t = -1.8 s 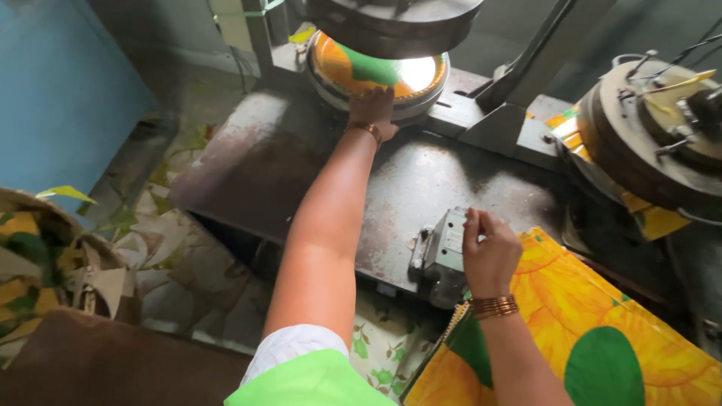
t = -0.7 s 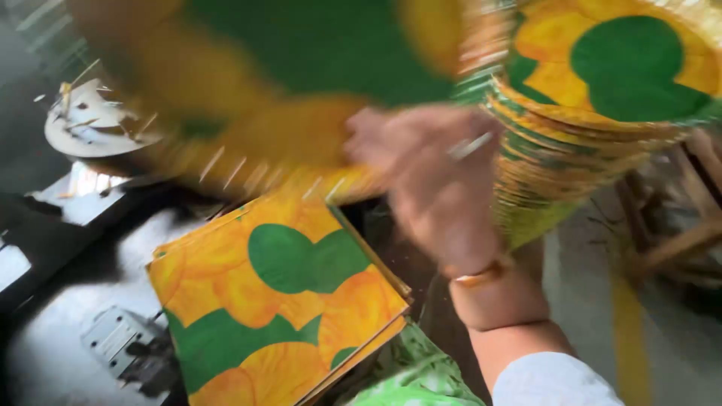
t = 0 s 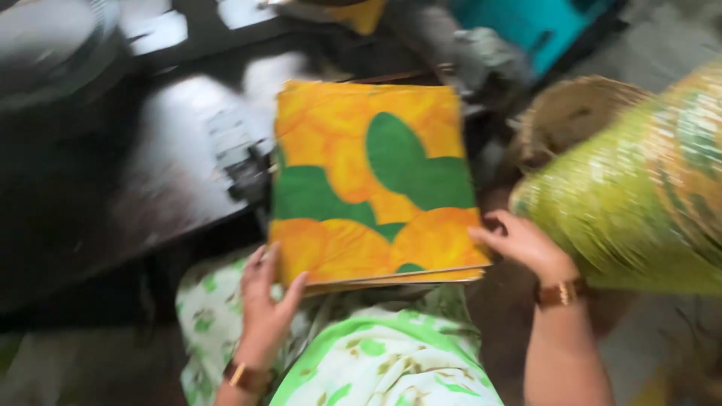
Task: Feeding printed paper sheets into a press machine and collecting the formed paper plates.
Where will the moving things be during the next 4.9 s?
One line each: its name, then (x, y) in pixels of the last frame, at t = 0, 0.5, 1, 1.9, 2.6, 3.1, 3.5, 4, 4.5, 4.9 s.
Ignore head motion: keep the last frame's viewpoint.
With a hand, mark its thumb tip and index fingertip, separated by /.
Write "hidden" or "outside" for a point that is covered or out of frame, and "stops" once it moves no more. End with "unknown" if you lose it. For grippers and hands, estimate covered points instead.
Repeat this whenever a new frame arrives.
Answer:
printed paper sheet / plate: (372, 180) (435, 145) (372, 101) (34, 85) (47, 69) (31, 78) (38, 105) stops
black-knobbed valve lever: hidden hidden hidden (248, 185) (240, 182) (242, 188) (241, 188) (236, 191) stops
left hand: (304, 278)/(277, 246) (310, 265)/(277, 234) (237, 269)/(176, 246) (26, 141)/outside (23, 108)/outside (29, 115)/(6, 110) (30, 140)/outside (154, 193)/(125, 186) (159, 192)/(135, 187) (161, 192)/(136, 186)
right hand: (479, 231)/(496, 214) (528, 198)/(526, 189) (502, 129)/(492, 120) (241, 217)/(257, 212) (226, 210)/(234, 213) (221, 213)/(231, 215) (217, 218)/(226, 219) (207, 220)/(221, 223) (199, 220)/(215, 223) (199, 218)/(214, 223)

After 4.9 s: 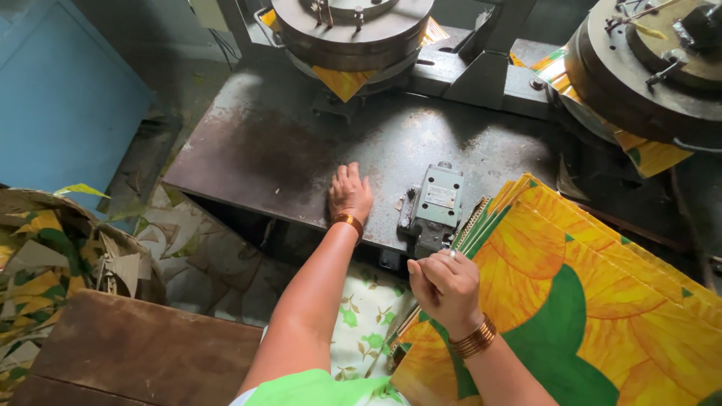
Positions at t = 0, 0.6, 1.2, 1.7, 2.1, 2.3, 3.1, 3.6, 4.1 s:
printed paper sheet / plate: (651, 153) (651, 153) (651, 153) (651, 153) (651, 153) (651, 153) (651, 153) (651, 153) (635, 85)
black-knobbed valve lever: (446, 248) (473, 223) stops
left hand: (367, 179)/(355, 164) (368, 189)/(366, 173) (366, 191)/(365, 177) (365, 197)/(363, 178) (364, 198)/(363, 180) (364, 198)/(363, 180) (364, 197)/(363, 180) (369, 196)/(366, 179) (372, 196)/(369, 180)
right hand: (411, 258)/(420, 273) (624, 171)/(643, 154) outside outside outside outside outside outside (653, 153)/(673, 134)

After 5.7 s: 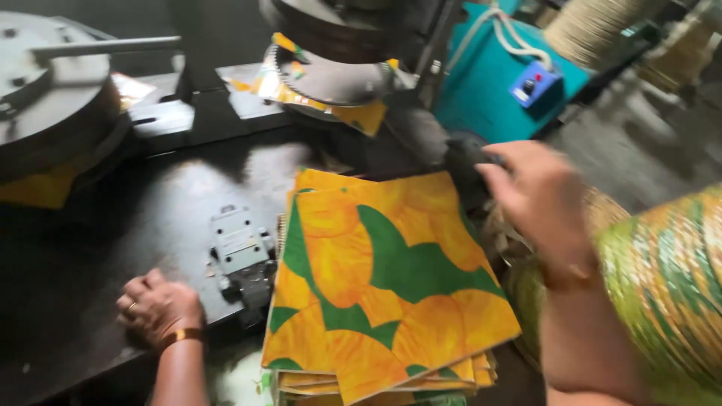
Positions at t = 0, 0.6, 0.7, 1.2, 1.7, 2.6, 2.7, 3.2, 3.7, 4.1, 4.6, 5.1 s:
printed paper sheet / plate: (400, 276) (400, 276) (400, 276) (400, 276) (430, 242) (329, 74) (327, 73) (327, 80) (327, 102) stops
yellow paper trim scrap: (338, 111) (303, 100) (400, 86) (616, 146) hidden hidden hidden hidden hidden hidden hidden hidden
black-knobbed valve lever: (522, 155) (522, 155) (522, 155) (522, 155) (522, 155) (522, 155) (522, 155) (522, 155) (530, 168) stops
right hand: (483, 168)/(490, 153) (380, 137)/(389, 93) (447, 117)/(474, 80) (544, 224)/(556, 201) (557, 265)/(545, 264) (392, 109)/(391, 115) (393, 107)/(392, 113) (394, 115)/(404, 110) (545, 143)/(555, 145) (563, 160)/(569, 180) (560, 153)/(570, 171) (558, 154)/(567, 173)

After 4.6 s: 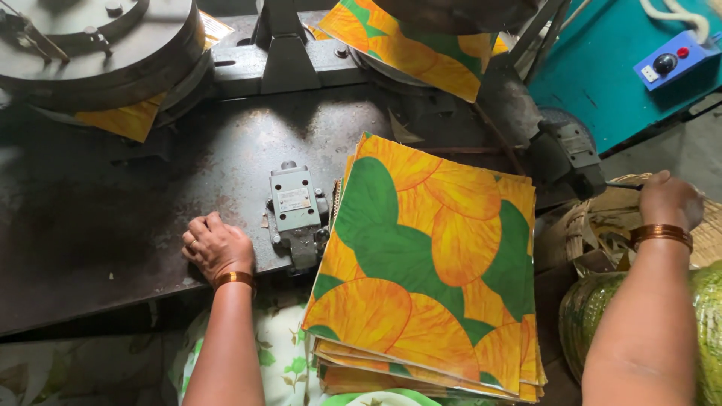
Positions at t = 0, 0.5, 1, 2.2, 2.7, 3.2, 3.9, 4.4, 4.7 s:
black-knobbed valve lever: (322, 236) (322, 236) (322, 236) (322, 236) (322, 236) (295, 179) (309, 169) (314, 168) (315, 168)
left hand: (229, 227)/(217, 216) (228, 226)/(215, 216) (227, 225)/(216, 217) (228, 215)/(214, 206) (240, 212)/(225, 204) (195, 162)/(187, 167) outside outside (113, 64)/(114, 56)
right hand: (667, 169)/(671, 193) (664, 170)/(667, 194) (665, 167)/(666, 191) (666, 156)/(662, 165) unknown

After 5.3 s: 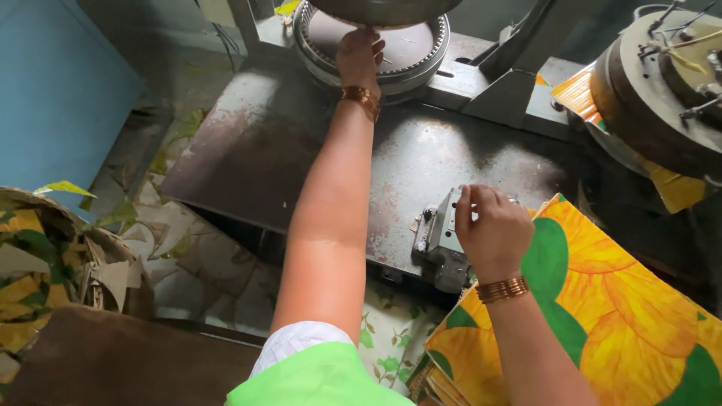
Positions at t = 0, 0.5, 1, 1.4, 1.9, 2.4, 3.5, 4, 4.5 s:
printed paper sheet / plate: hidden (365, 122) (511, 227) hidden hidden hidden hidden hidden hidden
printed paper sheet: (592, 310) (592, 310) (592, 310) (592, 310) (549, 326) (396, 190) (362, 59) (354, 50) (347, 75)
black-knobbed valve lever: (476, 217) (454, 212) (434, 208) (420, 206) hidden hidden (450, 263) (443, 261) (441, 257)
left hand: (367, 31)/(366, 32) (328, 169)/(331, 161) (389, 292)/(388, 262) (397, 281)/(396, 266) (423, 317)/(427, 301) (245, 233)/(254, 214) (331, 72)/(322, 65) (327, 68)/(318, 60) (372, 175)/(369, 177)
right hand: (466, 189)/(470, 194) (451, 210)/(462, 180) outside unknown

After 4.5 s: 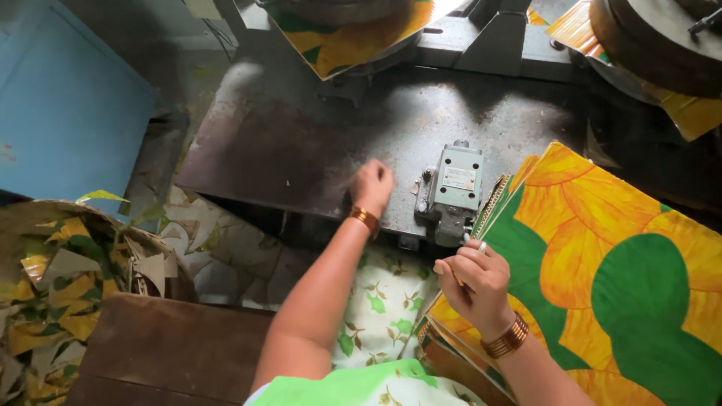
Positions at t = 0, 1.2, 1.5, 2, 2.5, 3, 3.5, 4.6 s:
left hand: (387, 163)/(383, 166) (389, 177)/(381, 176) (389, 178)/(381, 176) (391, 186)/(380, 185) (390, 186)/(380, 189) (385, 186)/(376, 186) stops
right hand: (440, 258)/(449, 273) (428, 255)/(434, 270) (436, 253)/(438, 260) outside outside outside outside outside

